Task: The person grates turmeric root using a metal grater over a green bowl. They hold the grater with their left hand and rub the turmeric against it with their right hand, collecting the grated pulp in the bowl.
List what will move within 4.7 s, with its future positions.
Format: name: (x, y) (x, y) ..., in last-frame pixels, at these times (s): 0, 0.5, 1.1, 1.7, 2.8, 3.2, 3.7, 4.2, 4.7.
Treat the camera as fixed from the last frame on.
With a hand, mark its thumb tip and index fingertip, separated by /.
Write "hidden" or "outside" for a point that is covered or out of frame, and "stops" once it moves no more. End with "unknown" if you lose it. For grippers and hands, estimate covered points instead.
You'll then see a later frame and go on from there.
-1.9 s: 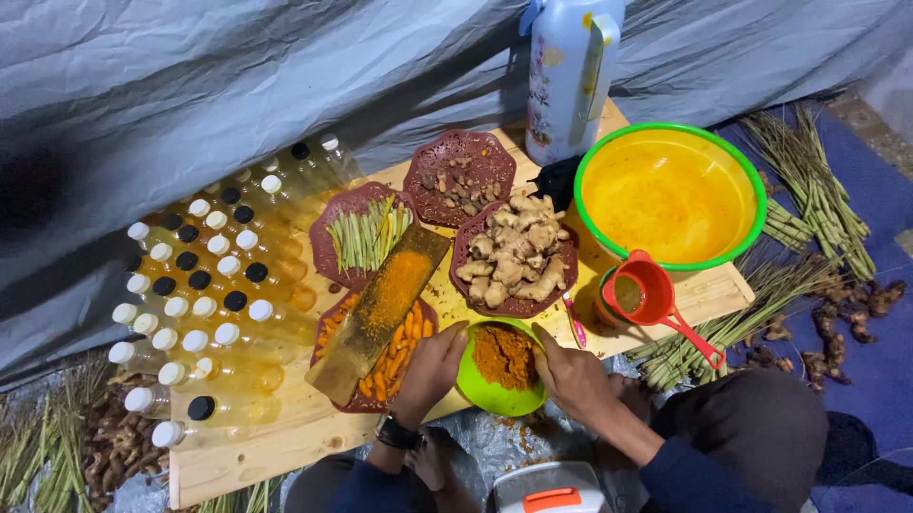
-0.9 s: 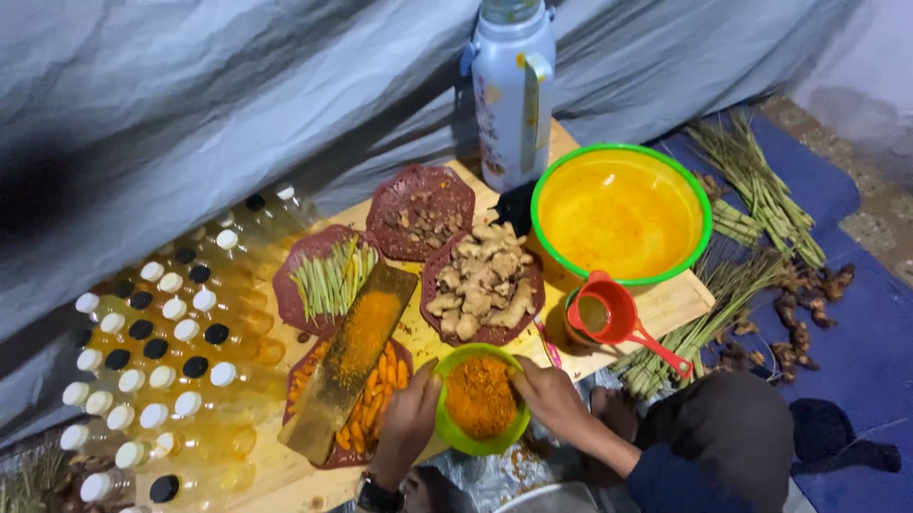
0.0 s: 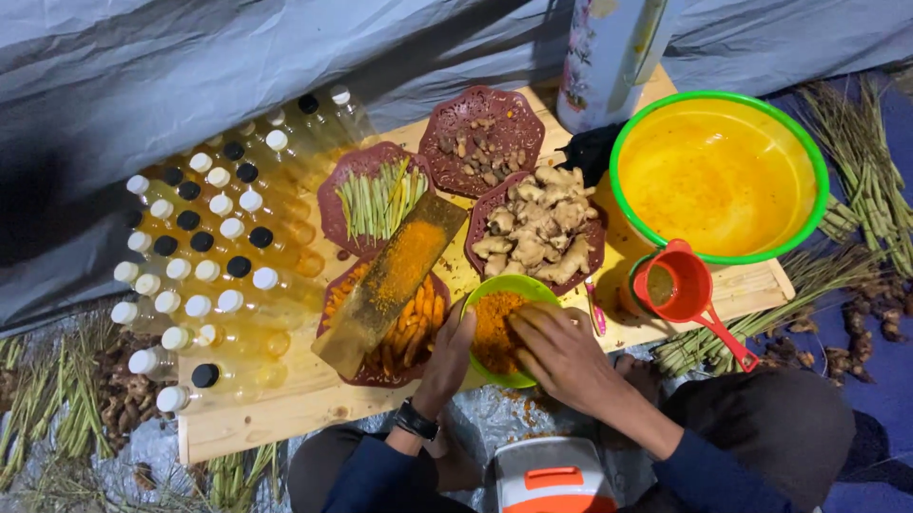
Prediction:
peeled turmeric root: hidden hidden hidden hidden hidden hidden (401, 320) (476, 323) (572, 304)
left hand: (473, 333)/(475, 301) (484, 334)/(491, 295) (477, 314)/(487, 309) (465, 308)/(468, 299) (309, 356)/(297, 342) (416, 360)/(413, 355) (412, 344)/(404, 340) (483, 339)/(476, 322) (488, 330)/(488, 310)
right hand: (517, 352)/(507, 322) (512, 356)/(497, 336) (558, 325)/(554, 296) (555, 326)/(550, 299) (575, 328)/(564, 321) (569, 332)/(556, 327) (573, 325)/(563, 312) (521, 348)/(515, 314) (546, 307)/(548, 286)

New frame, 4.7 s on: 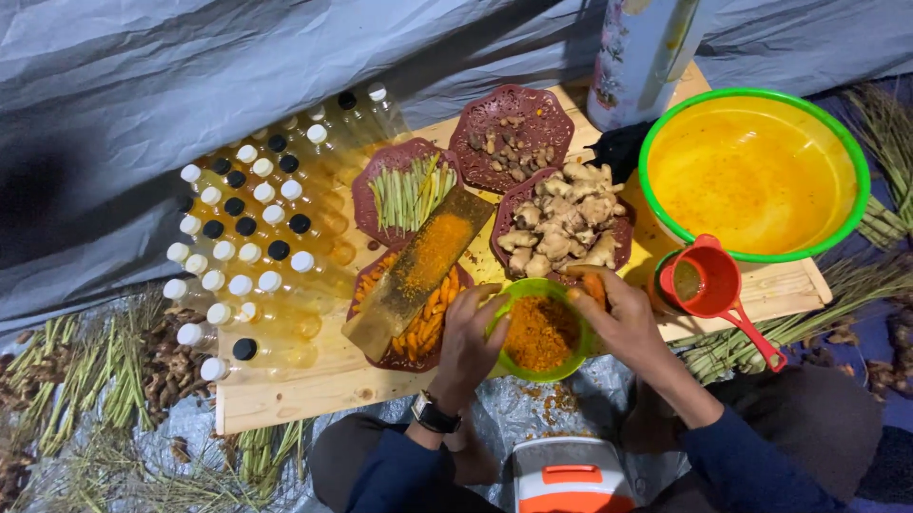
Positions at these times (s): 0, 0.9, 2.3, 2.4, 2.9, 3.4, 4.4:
peeled turmeric root: (593, 291) (556, 306) hidden hidden hidden hidden (554, 323)
left hand: (509, 316)/(510, 296) (492, 327)/(497, 296) (501, 341)/(513, 327) (500, 340)/(512, 329) (498, 349)/(512, 337) (503, 343)/(516, 321) (488, 337)/(490, 310)
right hand: (567, 294)/(569, 273) (578, 323)/(553, 299) (547, 320)/(539, 310) (544, 325)/(540, 318) (552, 333)/(550, 322) (538, 332)/(532, 321) (567, 340)/(558, 321)

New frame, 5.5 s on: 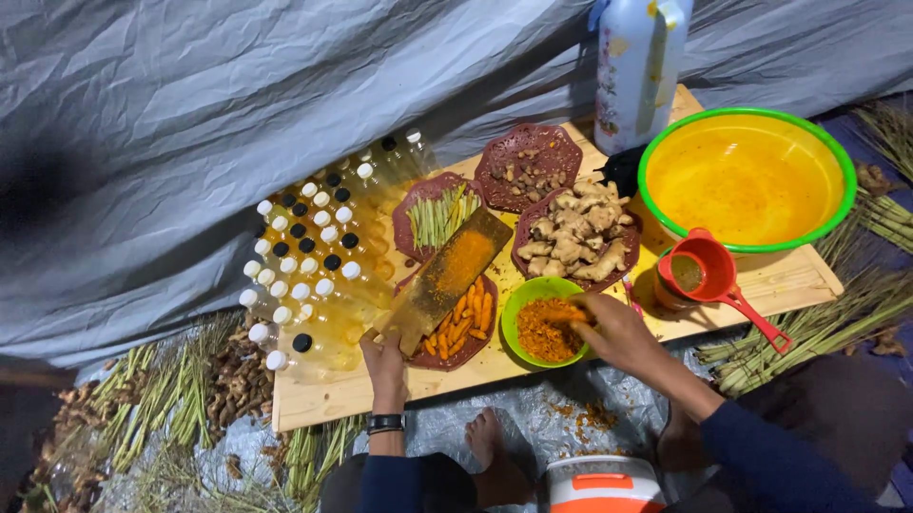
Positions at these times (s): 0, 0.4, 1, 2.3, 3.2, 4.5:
flat metal grater: (445, 281) (443, 277) (446, 281) (403, 283) (444, 291) (459, 297)
peeled turmeric root: (566, 313) hidden hidden (594, 310) (578, 320) hidden
left hand: (395, 331)/(381, 329) (386, 324)/(372, 319) (387, 316)/(390, 313) (322, 333)/(332, 345) (357, 296)/(353, 331) (409, 277)/(409, 289)
right hand: (573, 327)/(568, 302) (526, 319)/(515, 310) (530, 328)/(522, 325) (598, 310)/(596, 295) (575, 318)/(578, 319) (544, 309)/(549, 304)

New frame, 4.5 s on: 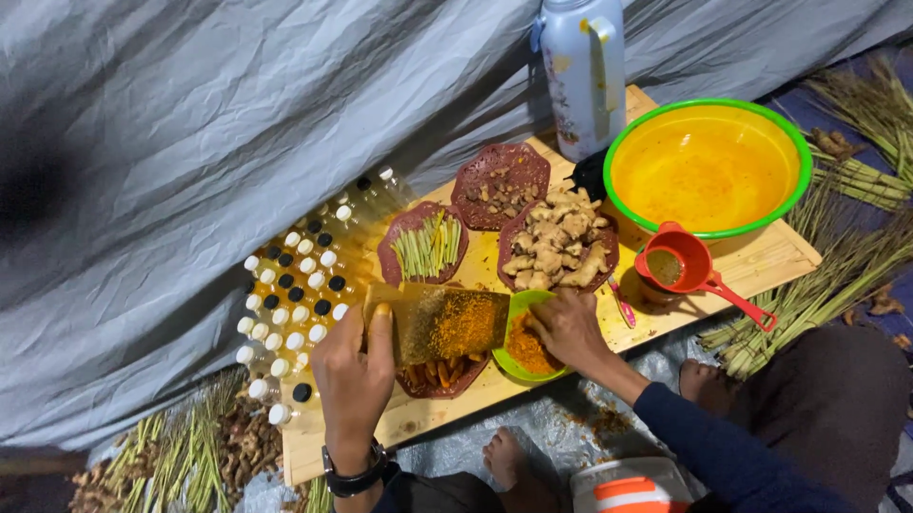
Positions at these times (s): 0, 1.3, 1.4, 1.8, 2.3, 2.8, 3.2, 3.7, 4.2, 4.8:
flat metal grater: (439, 322) (451, 332) (449, 330) (456, 318) (444, 310) (430, 304) (425, 301) (422, 300) (425, 302) (431, 308)
peeled turmeric root: hidden hidden hidden hidden (498, 322) (484, 322) (479, 320) (483, 321) (491, 320) (523, 320)
left hand: (379, 311)/(382, 322) (394, 313)/(395, 318) (392, 309)/(396, 312) (400, 291)/(405, 299) (411, 302)/(396, 231) (377, 304)/(415, 247) (378, 302)/(416, 258) (380, 295)/(417, 258) (397, 310)/(416, 251) (386, 308)/(404, 251)
right hand: (530, 320)/(534, 314) (547, 315)/(552, 312) (549, 312)/(556, 313) (546, 314)/(549, 311) (508, 326)/(508, 307) (500, 332)/(495, 309) (495, 332)/(489, 308) (500, 330)/(497, 309) (508, 329)/(506, 305) (528, 327)/(528, 315)

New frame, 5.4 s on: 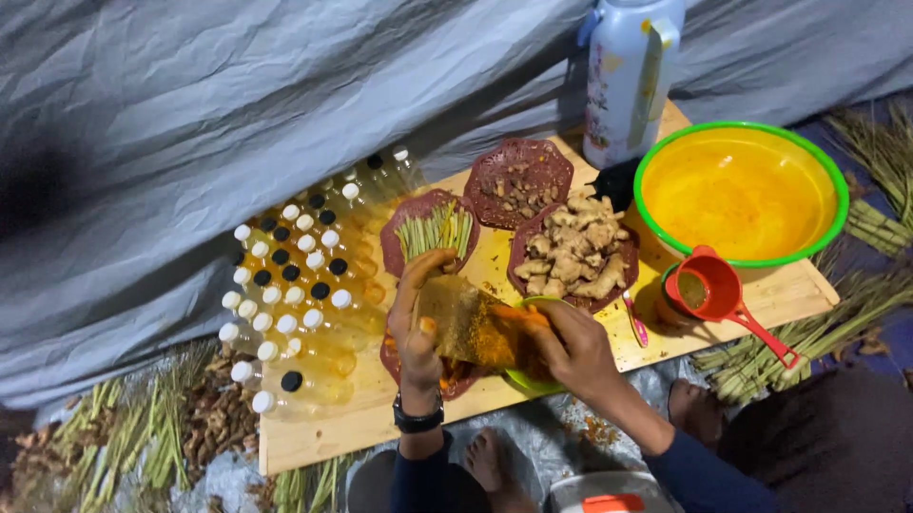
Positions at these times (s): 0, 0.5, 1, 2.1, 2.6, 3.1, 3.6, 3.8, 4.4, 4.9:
peeled turmeric root: (515, 315) (510, 316) (513, 320) (539, 332) (532, 332) (512, 331) (505, 334) (535, 354) (524, 340) (504, 340)
left hand: (423, 320)/(444, 253) (427, 322)/(444, 257) (425, 320)/(442, 257) (414, 316)/(435, 258) (411, 320)/(431, 260) (414, 318)/(434, 255) (417, 317)/(436, 256) (406, 317)/(426, 257) (411, 318)/(428, 258) (401, 325)/(430, 256)
right hand: (528, 321)/(523, 306) (524, 326)/(521, 308) (522, 330)/(521, 313) (542, 337)/(544, 328) (536, 333)/(539, 326) (521, 330)/(517, 323) (519, 349)/(517, 332) (539, 361)/(542, 353) (531, 345)/(533, 336) (514, 351)/(514, 337)

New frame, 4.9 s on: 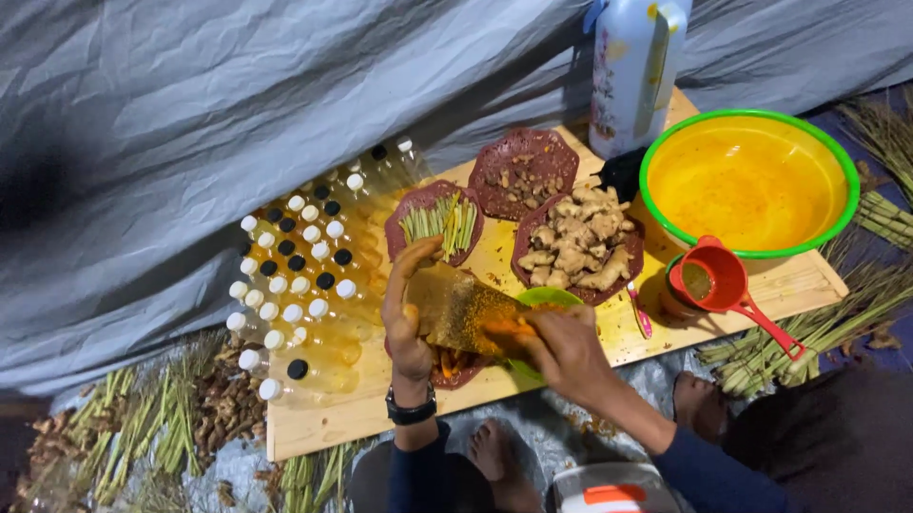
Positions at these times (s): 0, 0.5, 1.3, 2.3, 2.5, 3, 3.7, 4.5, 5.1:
peeled turmeric root: (508, 328) (497, 334) (510, 332) (493, 327) (545, 343) (537, 333) (494, 334) (503, 337) (541, 348)
left hand: (403, 311)/(432, 243) (398, 301)/(428, 251) (374, 299)/(408, 252) (384, 301)/(416, 254) (378, 301)/(407, 253) (381, 303)/(406, 254) (386, 302)/(415, 254) (393, 303)/(407, 256) (393, 304)/(399, 257)
right hand: (518, 339)/(518, 325) (510, 348)/(507, 331) (516, 343)/(528, 344) (507, 338)/(506, 323) (544, 349)/(550, 341) (544, 338)/(550, 334) (515, 345)/(513, 331) (520, 352)/(517, 338) (549, 358)/(554, 347)

